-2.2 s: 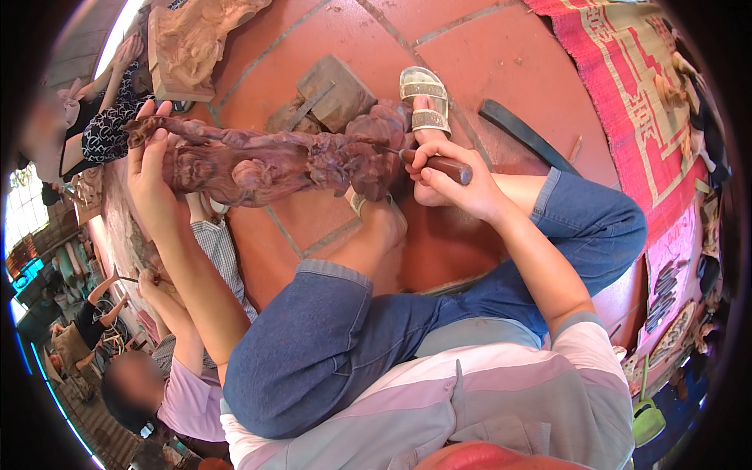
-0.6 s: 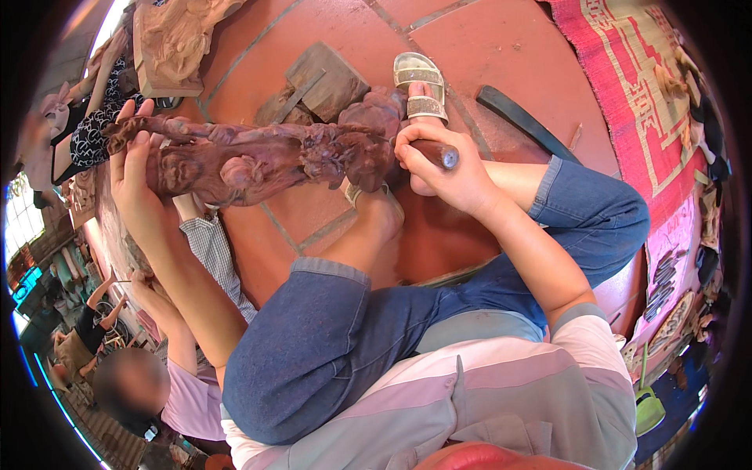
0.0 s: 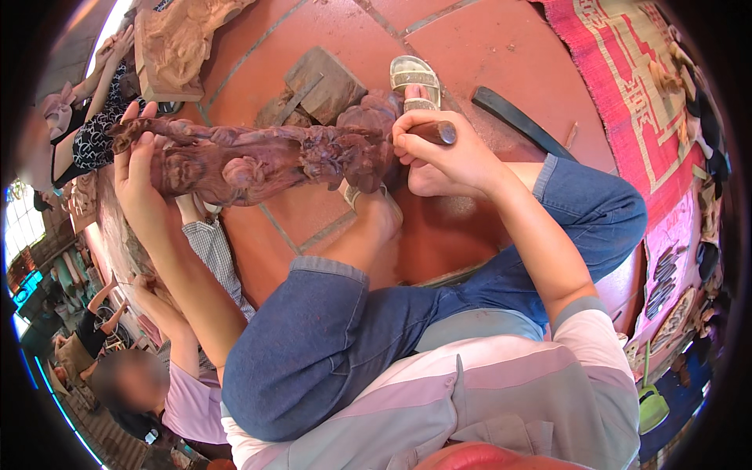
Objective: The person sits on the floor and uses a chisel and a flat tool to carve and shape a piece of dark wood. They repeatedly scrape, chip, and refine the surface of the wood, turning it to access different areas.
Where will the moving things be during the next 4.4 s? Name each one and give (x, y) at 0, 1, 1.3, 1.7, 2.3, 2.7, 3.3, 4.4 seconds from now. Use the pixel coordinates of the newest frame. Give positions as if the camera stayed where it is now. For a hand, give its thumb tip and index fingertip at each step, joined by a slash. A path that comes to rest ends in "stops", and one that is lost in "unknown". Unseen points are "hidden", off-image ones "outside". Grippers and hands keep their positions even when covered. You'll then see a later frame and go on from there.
dark reddish carved wooden statue: (268, 157) (276, 158) (278, 167) (296, 173) (284, 160) (282, 162) (288, 164) (294, 155)
wooden-handled chisel: (428, 134) (474, 139) (478, 140) (480, 166) (443, 154) (431, 132) stops
left hand: (145, 135)/(138, 107) (157, 157)/(143, 120) (165, 171)/(146, 129) (181, 181)/(158, 128) (157, 191)/(132, 149) (174, 209)/(143, 165) (186, 247)/(140, 204) (188, 243)/(140, 193)
right hand: (401, 142)/(399, 148) (482, 139)/(467, 119) (476, 148)/(471, 134) (488, 174)/(490, 157) (448, 164)/(441, 153) (439, 139)/(429, 135) (447, 134)/(438, 131) (447, 140)/(441, 139)

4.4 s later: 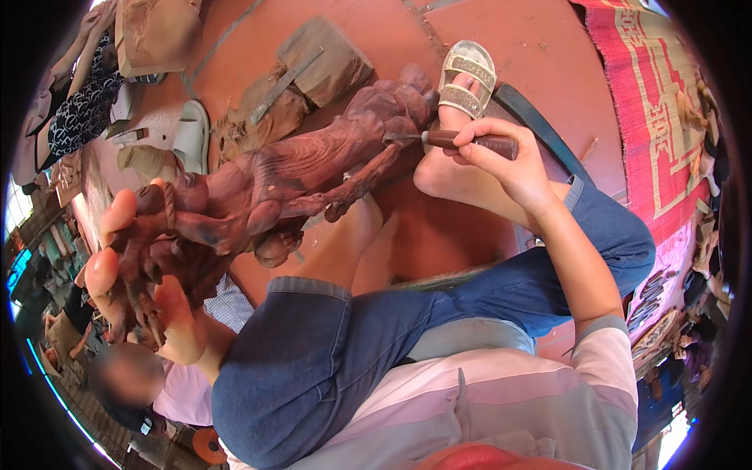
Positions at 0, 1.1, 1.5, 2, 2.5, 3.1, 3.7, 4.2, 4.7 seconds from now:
dark reddish carved wooden statue: (282, 179) (290, 191) (281, 190) (277, 201) (275, 207) (284, 203) (277, 211) (291, 201) (287, 200)
wooden-handled chisel: (452, 140) (454, 146) (443, 150) (435, 162) (425, 177) (452, 145) (443, 166) (459, 143) (449, 149)
left hand: (164, 299)/(99, 250) (184, 305)/(119, 275) (195, 312)/(128, 294) (199, 318)/(127, 300) (202, 312)/(128, 303) (198, 319)/(133, 290) (203, 310)/(132, 285) (202, 310)/(137, 278) (204, 318)/(132, 281)
right hand: (464, 151)/(457, 147) (462, 157)/(459, 151) (453, 161)/(445, 154) (439, 174)/(431, 166) (420, 179)/(410, 171) (448, 162)/(442, 151) (431, 173)/(426, 164) (451, 152)/(445, 147) (435, 157)/(430, 152)

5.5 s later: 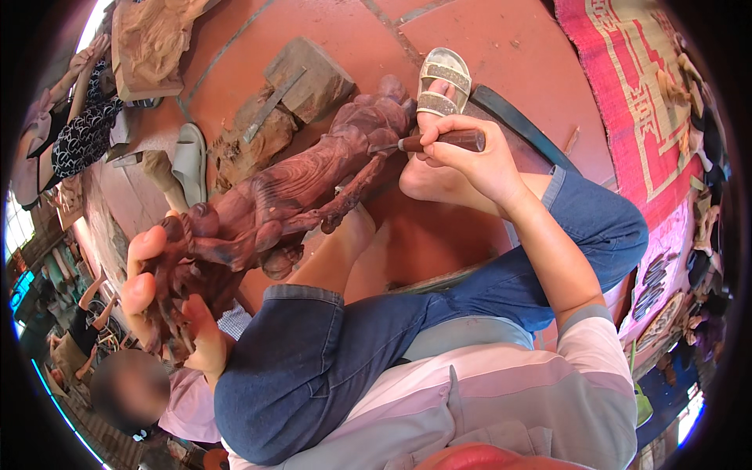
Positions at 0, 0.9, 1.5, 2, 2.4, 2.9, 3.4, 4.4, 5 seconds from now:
dark reddish carved wooden statue: (276, 195) (274, 193) (282, 191) (297, 181) (300, 184) (299, 186) (269, 182) (333, 208) (312, 179)
wooden-handled chisel: (430, 142) (431, 143) (422, 138) (441, 147) (431, 144) (440, 128) (503, 114) (557, 313) (540, 317)
left hand: (193, 304)/(133, 277) (191, 304)/(130, 279) (193, 302)/(132, 269) (204, 285)/(146, 242) (204, 290)/(144, 245) (209, 290)/(155, 239) (181, 200)/(151, 107) (288, 176)/(243, 66) (284, 245)/(305, 221)
right hand: (433, 149)/(427, 147) (437, 146)/(434, 143) (424, 142)/(421, 139) (446, 153)/(446, 149) (439, 148)/(437, 143) (444, 134)/(441, 130) (521, 127)/(520, 113) (569, 328)/(580, 310) (561, 334)/(571, 314)

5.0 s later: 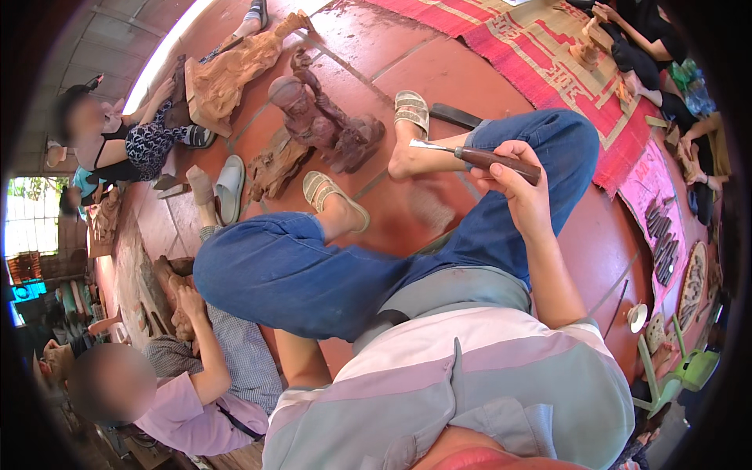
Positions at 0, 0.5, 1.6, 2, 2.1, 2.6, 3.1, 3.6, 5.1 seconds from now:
dark reddish carved wooden statue: (323, 123) (323, 123) (323, 123) (330, 116) (330, 118) (318, 133) (351, 115) (380, 95) (311, 94)
wooden-handled chisel: (479, 157) (459, 151) (492, 90) (484, 94) (486, 96) (486, 95) (496, 92) (503, 85) (449, 116)
left hand: (304, 201)/(321, 194) (261, 218)/(278, 203) (294, 147)/(262, 138) (299, 135)/(292, 133) (309, 145)/(301, 142) (351, 175)/(337, 166) (382, 169)/(365, 151) (390, 163)/(379, 146) (335, 108)/(290, 65)
right hand: (505, 164)/(507, 154) (474, 155)/(479, 143) (508, 88)/(503, 88) (496, 90)/(493, 91) (499, 92)/(495, 93) (503, 90)/(499, 90) (514, 87)/(509, 86) (526, 82)/(517, 81) (476, 116)/(470, 109)

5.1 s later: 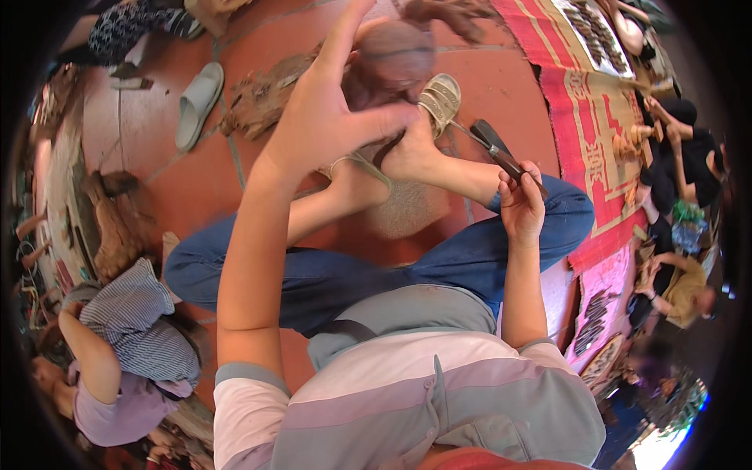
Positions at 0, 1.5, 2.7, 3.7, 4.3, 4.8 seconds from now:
dark reddish carved wooden statue: (388, 70) (305, 94) (284, 88) (293, 88) stops
wooden-handled chisel: (499, 156) (510, 165) (435, 113) (405, 130) (406, 133) (448, 118)
left hand: (412, 112)/(376, 3) (223, 19)/(221, 22) (190, 29)/(193, 22) (193, 28)/(192, 20) (184, 36)/(182, 28) (187, 38)/(186, 28)
right hand: (528, 178)/(525, 164) (496, 163)/(492, 153) (435, 126)/(432, 120) (392, 151)/(388, 141) (389, 152)/(385, 143) (439, 137)/(434, 131)

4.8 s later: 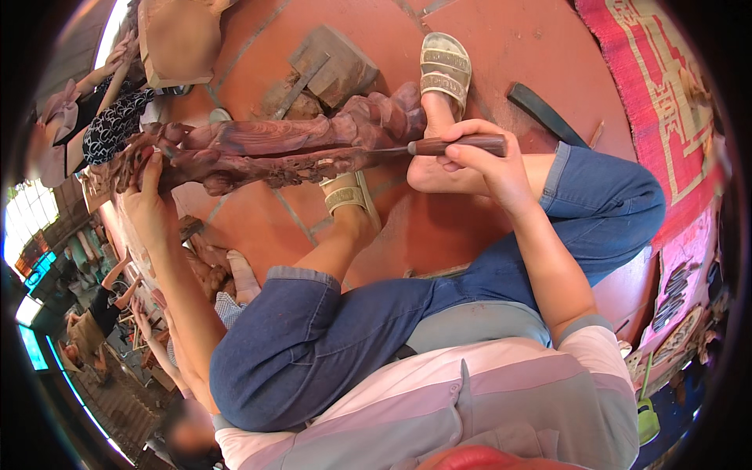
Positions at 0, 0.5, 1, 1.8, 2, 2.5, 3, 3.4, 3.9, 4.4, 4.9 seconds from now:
dark reddish carved wooden statue: (273, 148) (273, 126) (277, 120) (272, 115) stops
wooden-handled chisel: (439, 147) (513, 86) (669, 99) (628, 98) (633, 105) stops
small reddish-brown sandpaper strip: (596, 133) (596, 133) (596, 133) (596, 133) (599, 133) (640, 116) hidden (349, 208) (359, 193) (386, 181) (397, 153)
left hand: (152, 157)/(146, 145) (174, 115)/(158, 95) (122, 149)/(129, 108) (244, 173)/(241, 160) (247, 160)/(245, 148) (244, 176)/(245, 163) (208, 261)/(219, 210) (366, 159)/(370, 114) (390, 158)/(372, 147) (381, 142)/(382, 125) (356, 146)/(350, 125)
right hand: (451, 150)/(445, 141) (536, 100)/(540, 78) (657, 82)/(660, 81) (622, 107)/(627, 97) (600, 128)/(607, 128) (580, 142)/(585, 141) (677, 81)/(668, 65) (394, 153)/(382, 132) (400, 135)/(398, 120) (424, 152)/(400, 109) (413, 159)/(373, 106)

